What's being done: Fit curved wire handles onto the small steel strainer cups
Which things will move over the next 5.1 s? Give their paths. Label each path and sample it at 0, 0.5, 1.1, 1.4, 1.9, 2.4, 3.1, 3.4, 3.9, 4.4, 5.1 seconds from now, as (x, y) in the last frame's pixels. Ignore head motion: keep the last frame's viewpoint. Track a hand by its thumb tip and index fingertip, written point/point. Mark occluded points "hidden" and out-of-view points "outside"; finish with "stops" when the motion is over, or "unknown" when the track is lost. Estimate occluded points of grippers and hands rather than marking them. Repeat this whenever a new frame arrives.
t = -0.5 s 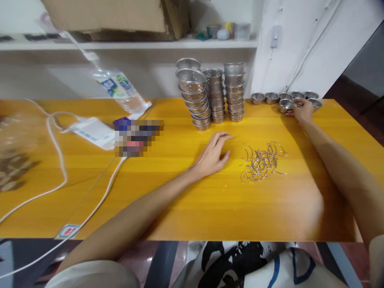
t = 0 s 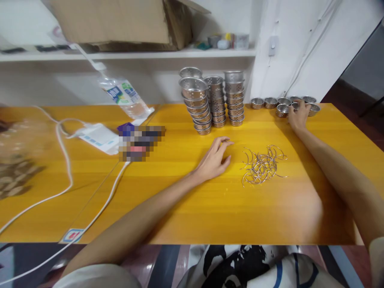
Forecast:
small steel strainer cup: (194, 87) (194, 87) (187, 68) (234, 144) (236, 153) (237, 153) (231, 152) (230, 152) (227, 152) stops
curved wire handle: hidden hidden (248, 144) (252, 121) (237, 143) (237, 144) (229, 147) (229, 152) (226, 152) stops
left hand: (228, 157)/(234, 145) (195, 115)/(186, 101) (206, 86)/(188, 80) (238, 152)/(229, 132) (237, 163)/(233, 145) (238, 164)/(234, 145) (233, 159)/(229, 152) stops
right hand: (293, 105)/(290, 100) (249, 149)/(244, 148) (249, 136)/(242, 139) (256, 121)/(249, 125) (239, 143)/(238, 148) (240, 143)/(239, 149) (231, 148)/(227, 146) (232, 155)/(233, 152) (229, 155)/(235, 152) stops

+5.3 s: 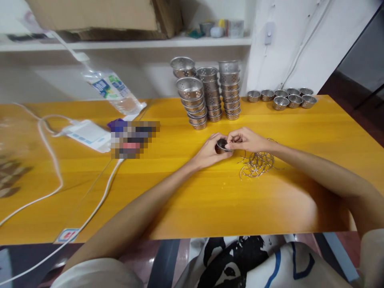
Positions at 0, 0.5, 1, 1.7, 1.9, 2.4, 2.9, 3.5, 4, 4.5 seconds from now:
small steel strainer cup: (223, 146) (225, 146) (254, 101) (266, 101) (269, 103) (266, 103) stops
small steel strainer cup: (229, 66) (229, 66) (229, 66) (229, 66) (229, 66) (229, 66) (229, 66) (225, 66) (222, 134) (222, 143)
left hand: (232, 154)/(229, 144) (233, 152)/(228, 142) (224, 146)/(224, 130) (222, 148)/(225, 136) (223, 148)/(226, 137) (223, 149)/(227, 140) (224, 150)/(228, 140) (225, 150)/(229, 141) (233, 150)/(220, 123) (229, 152)/(224, 131)
right hand: (225, 150)/(230, 149) (226, 142)/(230, 140) (261, 101)/(257, 97) (274, 98)/(274, 96) (277, 98)/(277, 96) (272, 108)/(271, 105) (275, 107)/(270, 101) (224, 68)/(227, 67) (229, 137)/(231, 136) (235, 153)/(233, 149)

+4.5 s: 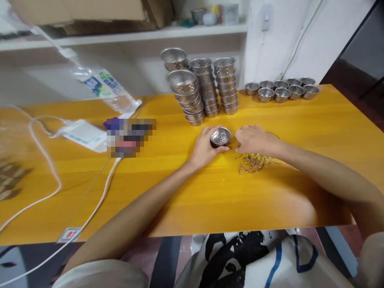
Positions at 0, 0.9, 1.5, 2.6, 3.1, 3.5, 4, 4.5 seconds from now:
small steel strainer cup: (220, 138) (219, 138) (223, 141) (224, 141) (223, 144) (220, 140) (219, 140) (213, 143)
curved wire handle: hidden (240, 147) (226, 129) (224, 132) (224, 131) (221, 124) (219, 133) (214, 143)
left hand: (228, 147)/(222, 126) (224, 147)/(221, 126) (230, 152)/(222, 130) (231, 153)/(220, 132) (232, 151)/(227, 139) (229, 148)/(225, 135) (229, 150)/(224, 138) (225, 150)/(224, 138)
right hand: (234, 148)/(232, 143) (240, 141)/(234, 141) (226, 129)/(223, 133) (225, 130)/(222, 134) (224, 129)/(222, 131) (226, 118)/(222, 118) (220, 130)/(221, 132) (219, 144)/(227, 141)

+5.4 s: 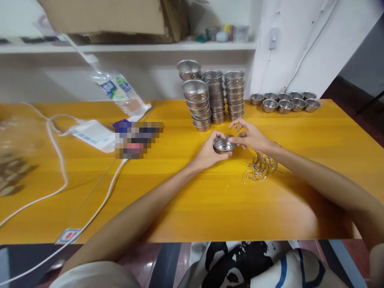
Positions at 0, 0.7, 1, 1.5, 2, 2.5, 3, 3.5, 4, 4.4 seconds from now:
small steel strainer cup: (223, 146) (257, 102) (256, 105) stops
small steel strainer cup: (196, 90) (196, 90) (196, 90) (196, 90) (193, 90) (203, 78) (228, 144) (230, 147) stops
left hand: (231, 155)/(225, 140) (227, 148)/(228, 136) (226, 149)/(228, 138) (227, 149)/(229, 141) (225, 150)/(229, 141) (229, 147)/(222, 129) (232, 155)/(229, 139) (235, 159)/(231, 136) stops
right hand: (227, 144)/(229, 133) (267, 102)/(263, 98) (265, 103)/(263, 100) (268, 93)/(268, 90) (196, 99)/(195, 97) (210, 102)/(211, 103) (247, 146)/(243, 148) (252, 155)/(249, 161) (250, 155)/(247, 161) (250, 155)/(245, 161)

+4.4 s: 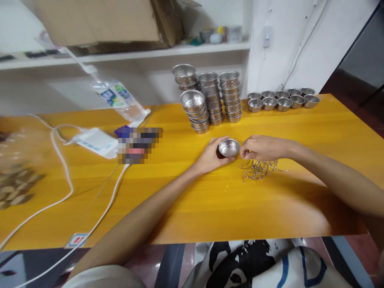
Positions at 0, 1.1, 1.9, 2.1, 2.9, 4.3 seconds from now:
curved wire handle: hidden (213, 188) (231, 152) (236, 141) (233, 142) (222, 153)
left hand: (233, 159)/(230, 138) (235, 159)/(231, 137) (235, 161)/(232, 140) (236, 163)/(232, 140) (236, 162)/(234, 147) (232, 161)/(230, 150)
right hand: (249, 154)/(244, 161) (219, 202)/(222, 204) (236, 156)/(232, 161) (239, 139)/(240, 145) (234, 141)/(231, 143) (226, 155)/(233, 152)

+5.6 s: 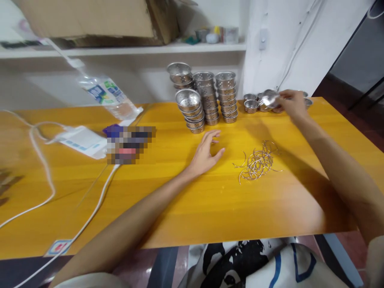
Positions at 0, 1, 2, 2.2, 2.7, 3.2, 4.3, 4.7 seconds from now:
small steel strainer cup: (269, 99) (304, 110) stops
small steel strainer cup: (188, 100) (188, 100) (185, 93) (201, 97) (232, 151) (231, 151) (221, 151) (220, 152)
curved wire handle: hidden hidden hidden hidden (239, 138) (233, 142) (219, 152) (219, 153)
left hand: (223, 149)/(222, 133) (219, 149)/(221, 138) (192, 97)/(184, 100) (210, 113)/(199, 116) (233, 161)/(225, 147) (233, 162)/(227, 145) (230, 159)/(227, 148) (229, 160)/(227, 150)
right hand: (276, 102)/(277, 99) (312, 109)/(313, 111) (275, 142)/(270, 141) (272, 144)/(268, 140) (246, 135)/(242, 138) (236, 139)/(235, 144) (223, 155)/(230, 150) (223, 155)/(231, 152)

